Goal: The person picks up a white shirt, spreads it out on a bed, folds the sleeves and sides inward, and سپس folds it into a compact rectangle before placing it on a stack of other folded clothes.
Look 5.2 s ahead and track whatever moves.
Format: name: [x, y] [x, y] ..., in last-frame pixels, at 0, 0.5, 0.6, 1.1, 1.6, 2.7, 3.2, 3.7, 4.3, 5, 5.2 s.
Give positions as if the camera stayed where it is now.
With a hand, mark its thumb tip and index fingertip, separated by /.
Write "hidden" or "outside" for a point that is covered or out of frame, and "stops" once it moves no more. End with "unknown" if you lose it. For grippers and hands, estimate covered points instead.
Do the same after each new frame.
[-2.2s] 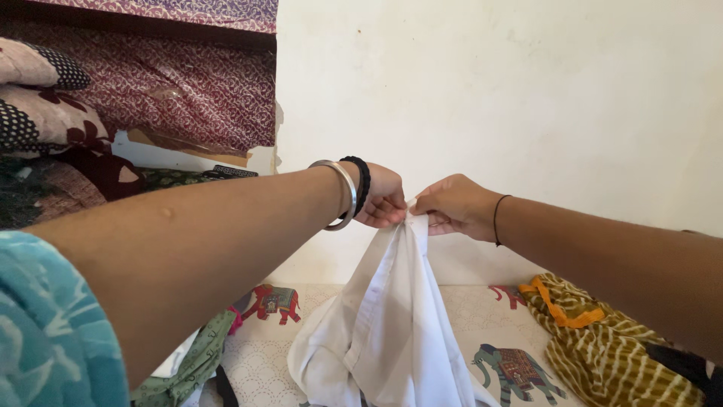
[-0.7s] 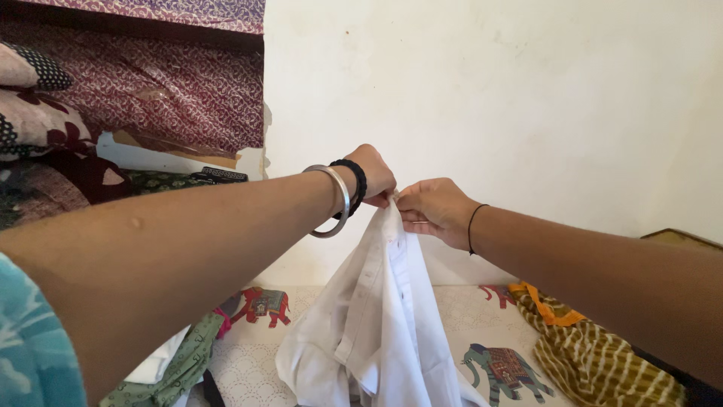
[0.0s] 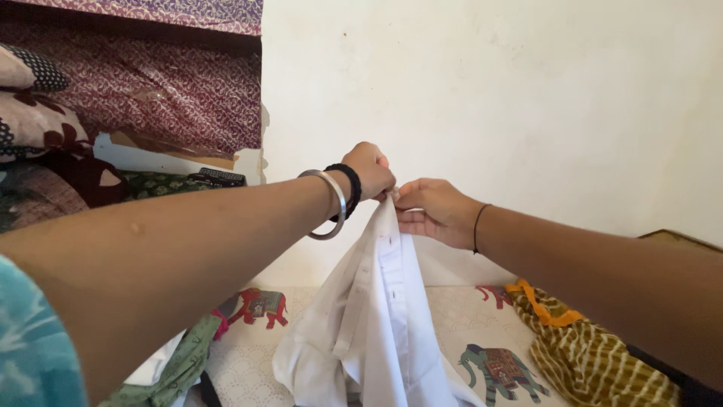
white button-up shirt: [373, 326] [374, 325] [374, 323] [372, 315] [380, 310] [379, 322] [386, 329] [382, 331] stops
left hand: [389, 183]/[384, 177] [393, 187]/[389, 182] [390, 176]/[393, 180] [393, 161]/[394, 160] [402, 160]/[407, 154] [396, 212]/[393, 213] [383, 222]/[381, 225] [396, 210]/[397, 212] [392, 213]/[392, 214] [390, 215]/[395, 219] [402, 202]/[398, 208]
right hand: [396, 200]/[397, 197] [405, 190]/[400, 199] [405, 181]/[403, 200] [387, 216]/[389, 220] [393, 213]/[416, 206] [413, 199]/[406, 209] [409, 222]/[419, 231] [406, 219]/[403, 219] [407, 219]/[403, 216] [403, 218]/[399, 217] [399, 212]/[406, 214]

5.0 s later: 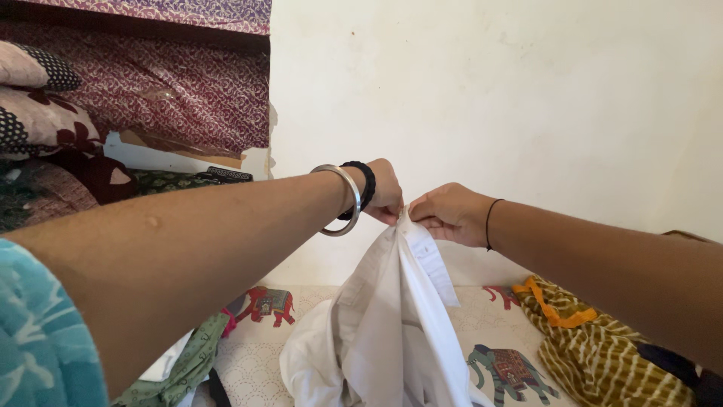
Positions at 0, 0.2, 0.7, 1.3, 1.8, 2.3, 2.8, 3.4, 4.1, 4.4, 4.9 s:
white button-up shirt: [384, 328] [386, 327] [385, 323] [388, 316] [386, 312] stops
left hand: [397, 212]/[401, 216] [409, 199]/[405, 205] [406, 187]/[405, 201] [410, 178]/[412, 175] [415, 179]/[414, 179] [409, 175]/[410, 177] stops
right hand: [409, 214]/[406, 213] [406, 208]/[413, 211] [407, 206]/[412, 204] [413, 199]/[417, 192] [420, 199]/[421, 193] [423, 185]/[419, 186] [421, 192]/[418, 192] [417, 183]/[419, 197] stops

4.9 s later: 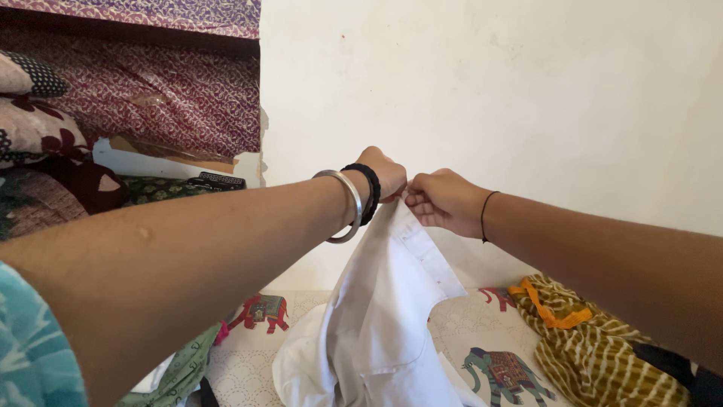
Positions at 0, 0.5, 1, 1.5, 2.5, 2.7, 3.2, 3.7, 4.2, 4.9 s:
white button-up shirt: [376, 319] [372, 314] [379, 301] [381, 314] [381, 322] [380, 322] [379, 322] [378, 321] [385, 326] [382, 329]
left hand: [398, 182]/[400, 185] [388, 165]/[392, 171] [393, 144]/[400, 145] [409, 209]/[396, 202] [399, 189]/[398, 188] [396, 190]/[400, 189] [400, 194]/[400, 192] [398, 195]/[396, 193] [397, 194]/[394, 195] [402, 192]/[402, 191]
right hand: [411, 186]/[411, 196] [384, 209]/[397, 225] [407, 201]/[407, 207] [415, 189]/[402, 203] [413, 196]/[414, 196] [410, 200]/[412, 198] [409, 200]/[413, 199] [408, 199]/[409, 203] [407, 206]/[416, 207] [403, 203]/[414, 209]

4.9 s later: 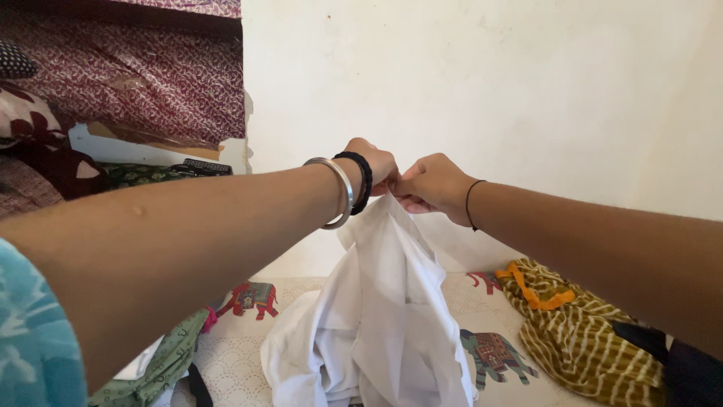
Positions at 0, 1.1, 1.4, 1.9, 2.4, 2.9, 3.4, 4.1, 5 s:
white button-up shirt: [371, 314] [376, 315] [376, 317] [378, 317] [390, 306] [405, 304] [384, 304] [393, 295] [390, 306]
left hand: [391, 177]/[390, 176] [395, 177]/[393, 177] [393, 178]/[390, 178] [392, 179]/[395, 173] [387, 188]/[392, 191] [395, 179]/[398, 188] [384, 177]/[388, 183] [390, 171]/[405, 177] [390, 185]/[393, 195]
right hand: [391, 188]/[402, 194] [400, 188]/[401, 191] [401, 180]/[400, 191] [404, 178]/[403, 187] [407, 174]/[397, 183] [409, 174]/[399, 186] [399, 181]/[395, 196] [411, 163]/[413, 190] [402, 188]/[398, 188]

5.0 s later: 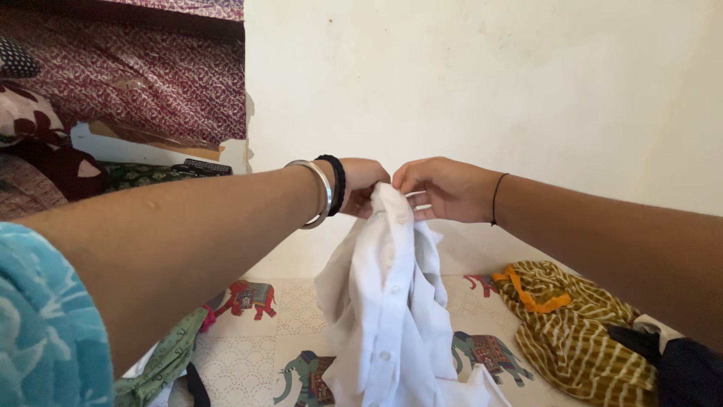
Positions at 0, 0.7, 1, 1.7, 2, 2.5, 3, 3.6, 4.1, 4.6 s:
left hand: [391, 185]/[394, 195] [408, 196]/[399, 217] [388, 176]/[377, 188] [411, 164]/[416, 174] [409, 188]/[416, 187] [405, 168]/[394, 189] [381, 174]/[385, 177] [383, 162]/[391, 176] [383, 192]/[378, 193] [377, 179]/[385, 180]
right hand: [403, 188]/[399, 188] [436, 165]/[435, 174] [417, 150]/[402, 160] [421, 154]/[420, 174] [415, 176]/[411, 186] [434, 189]/[424, 188] [431, 191]/[419, 201] [409, 163]/[406, 182] [417, 173]/[410, 179] [433, 176]/[424, 185]

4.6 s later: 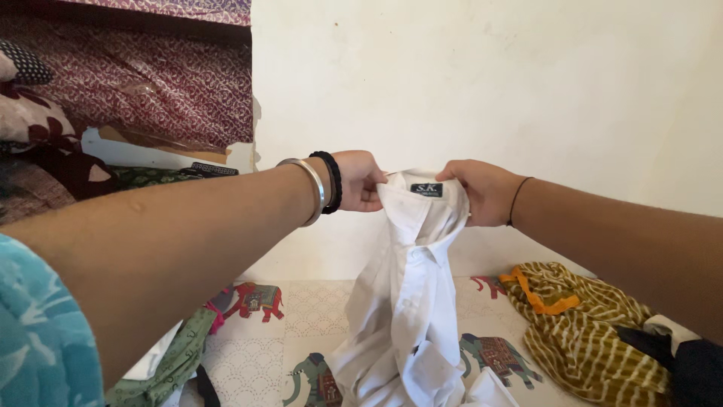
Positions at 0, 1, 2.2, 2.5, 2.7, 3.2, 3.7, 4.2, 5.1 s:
white button-up shirt: [407, 303] [408, 289] [406, 308] [398, 303] [395, 299] [400, 289] [397, 288] [392, 278] [419, 286]
left hand: [383, 180]/[391, 181] [376, 200]/[379, 200] [418, 206]/[392, 208] [399, 168]/[383, 192] [383, 147]/[384, 182] [343, 156]/[353, 183] [336, 162]/[345, 179] [325, 158]/[330, 176] [398, 149]/[398, 158]
right hand: [439, 178]/[430, 187] [439, 145]/[423, 156] [421, 185]/[413, 179] [405, 178]/[397, 178] [409, 205]/[404, 204] [440, 198]/[435, 195] [415, 225]/[418, 210] [438, 179]/[435, 182] [419, 186]/[421, 188]

